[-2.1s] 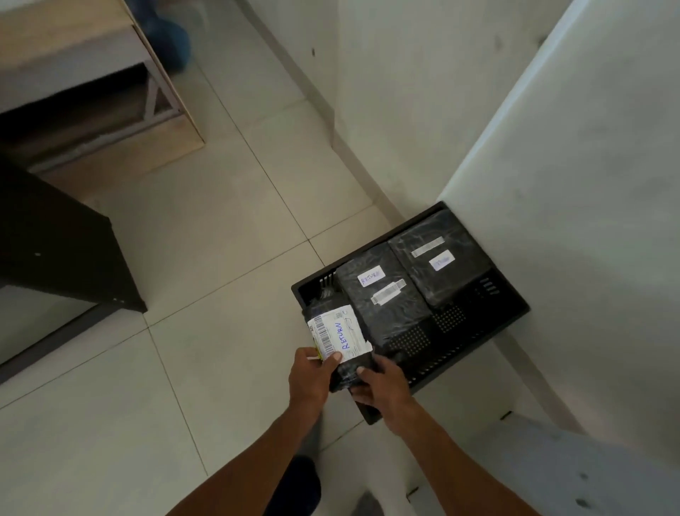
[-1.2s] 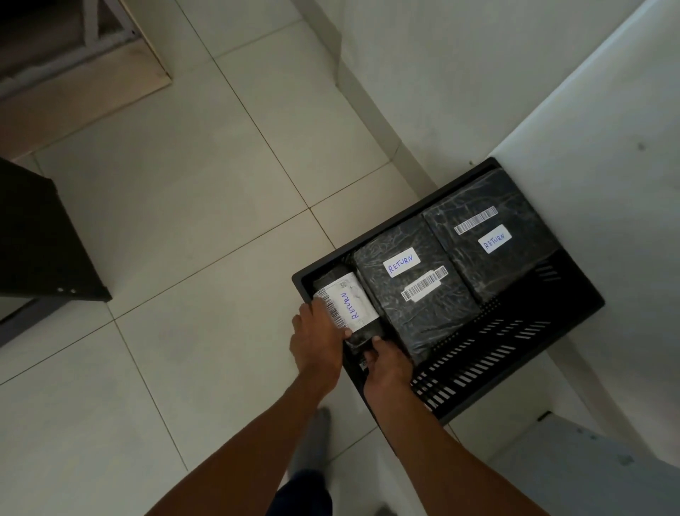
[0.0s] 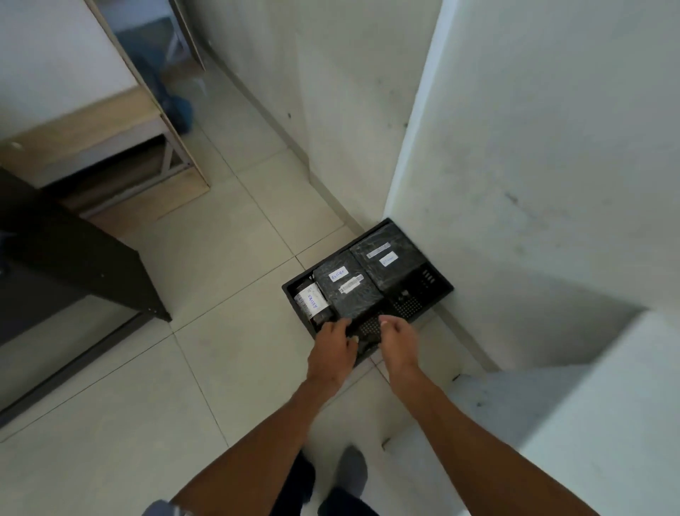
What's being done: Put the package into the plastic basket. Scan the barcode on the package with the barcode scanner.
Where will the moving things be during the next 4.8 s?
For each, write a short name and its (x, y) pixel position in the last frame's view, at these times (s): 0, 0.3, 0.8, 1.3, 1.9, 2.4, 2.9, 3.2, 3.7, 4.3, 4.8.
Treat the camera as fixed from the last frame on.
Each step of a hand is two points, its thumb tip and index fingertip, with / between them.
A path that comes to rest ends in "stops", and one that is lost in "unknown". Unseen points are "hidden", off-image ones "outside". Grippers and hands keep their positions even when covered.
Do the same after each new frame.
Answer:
left hand: (354, 335)/(350, 320) (449, 418)/(443, 394) outside outside outside outside outside outside outside unknown
right hand: (384, 325)/(376, 318) (483, 432)/(465, 416) outside unknown

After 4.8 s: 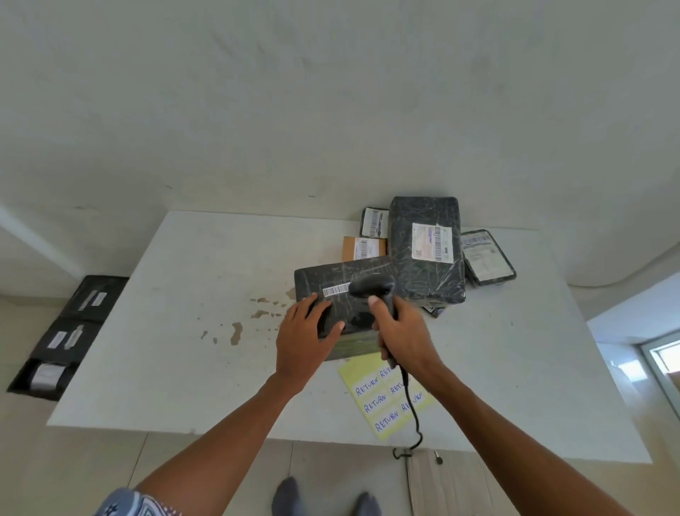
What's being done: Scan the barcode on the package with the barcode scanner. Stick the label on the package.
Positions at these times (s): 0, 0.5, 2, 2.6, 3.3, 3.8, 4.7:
black barcode scanner: (381, 301) (374, 280) (369, 279) (372, 277) (380, 282) (483, 332) (488, 338)
left hand: (339, 323)/(326, 303) (335, 322)/(324, 300) (336, 323)/(325, 302) (336, 324)/(325, 302) (337, 323)/(326, 302) (368, 330)/(346, 302) (361, 322)/(342, 299)
right hand: (374, 298)/(375, 316) (359, 274)/(362, 297) (354, 271)/(357, 299) (356, 270)/(360, 298) (368, 275)/(369, 294) (476, 349)/(487, 344) (457, 339)/(484, 331)

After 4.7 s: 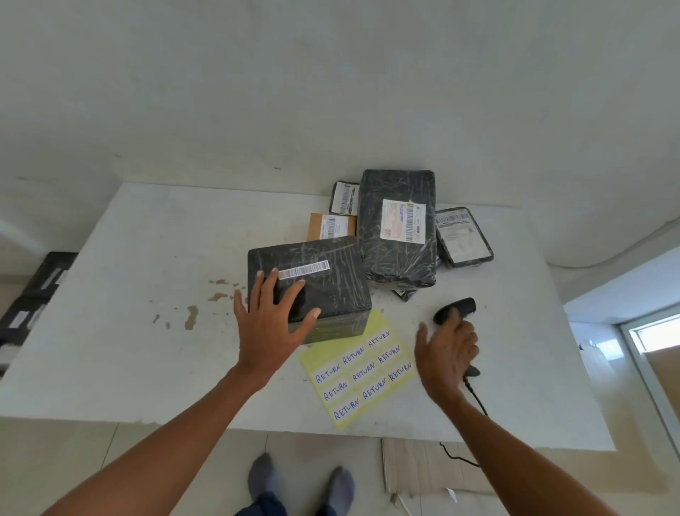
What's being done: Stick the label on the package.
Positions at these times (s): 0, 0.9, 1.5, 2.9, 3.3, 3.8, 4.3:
black wrapped box with barcode strip: (310, 287) (230, 265) stops
white RETURN label: (328, 373) (328, 373) (328, 373) (328, 373) (328, 373) (319, 362) (319, 359)
left hand: (314, 309)/(297, 284) (261, 312)/(273, 299) (313, 355)/(307, 343) (313, 360)/(313, 352) (315, 356)/(309, 347) stops
right hand: (422, 326)/(452, 317) (316, 288)/(315, 293) (327, 389)/(334, 357) (328, 391)/(335, 360) (322, 376)/(328, 364) (314, 363)/(319, 368) (313, 362)/(319, 367)

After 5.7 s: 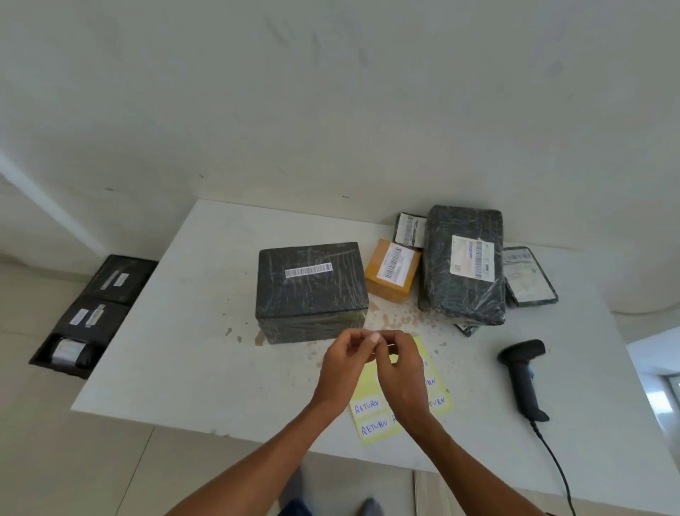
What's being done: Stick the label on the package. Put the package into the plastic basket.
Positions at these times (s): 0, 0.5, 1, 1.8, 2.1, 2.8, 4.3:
black wrapped box with barcode strip: (311, 290) (311, 290) (311, 290) (311, 290) (311, 290) (285, 285) (58, 300)
white RETURN label: (379, 339) (333, 301) (309, 288) (310, 289) (311, 289) (282, 288) (61, 298)
left hand: (377, 336)/(374, 335) (321, 297)/(324, 296) (293, 284)/(295, 279) (294, 287)/(295, 281) (302, 311)/(295, 291) (253, 290)/(227, 269) (8, 322)/outside
right hand: (381, 340)/(374, 338) (351, 285)/(351, 287) (323, 280)/(323, 277) (321, 292)/(326, 273) (313, 304)/(332, 279) (295, 292)/(335, 263) (63, 306)/(83, 291)

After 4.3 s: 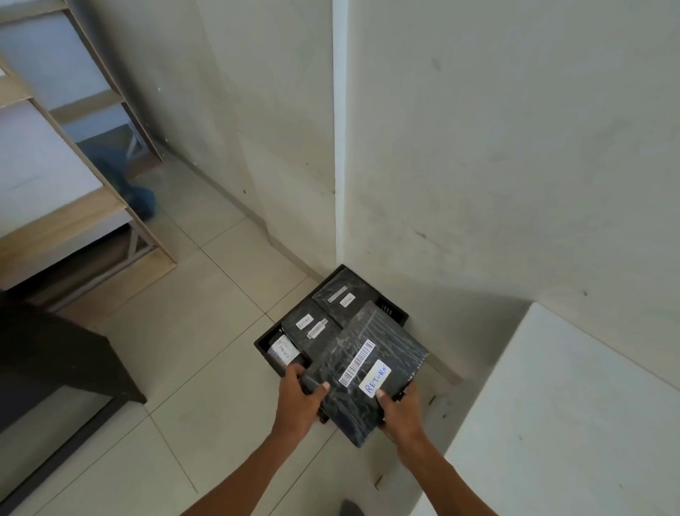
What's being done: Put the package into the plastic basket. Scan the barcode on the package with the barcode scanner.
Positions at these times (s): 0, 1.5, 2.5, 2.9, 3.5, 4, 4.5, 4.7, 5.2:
black wrapped box with barcode strip: (363, 370) (342, 281) stops
white RETURN label: (375, 379) (347, 273) stops
left hand: (326, 386)/(311, 376) (321, 276)/(314, 270) (511, 454)/(513, 447) outside outside outside outside outside outside
right hand: (377, 394)/(393, 377) (357, 291)/(362, 289) (559, 471)/(538, 457) outside outside outside outside outside outside

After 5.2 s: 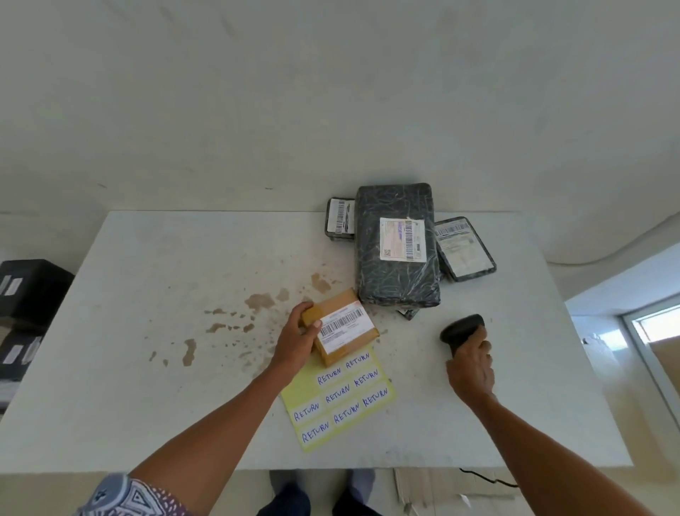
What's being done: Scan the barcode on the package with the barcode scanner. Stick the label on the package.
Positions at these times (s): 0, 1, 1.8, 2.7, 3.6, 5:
black barcode scanner: (464, 343) (357, 340) (362, 340) (355, 352) (357, 351) (430, 348)
small orange box: (340, 326) (328, 324) (329, 323) (328, 323) (330, 324) (319, 317)
left hand: (319, 319)/(316, 303) (300, 314)/(306, 298) (301, 312)/(306, 296) (299, 312)/(305, 295) (301, 314)/(307, 298) (299, 381)/(288, 364)
right hand: (455, 364)/(481, 338) (341, 338)/(349, 353) (348, 340)/(355, 356) (341, 352)/(348, 367) (346, 352)/(350, 363) (329, 406)/(334, 374)

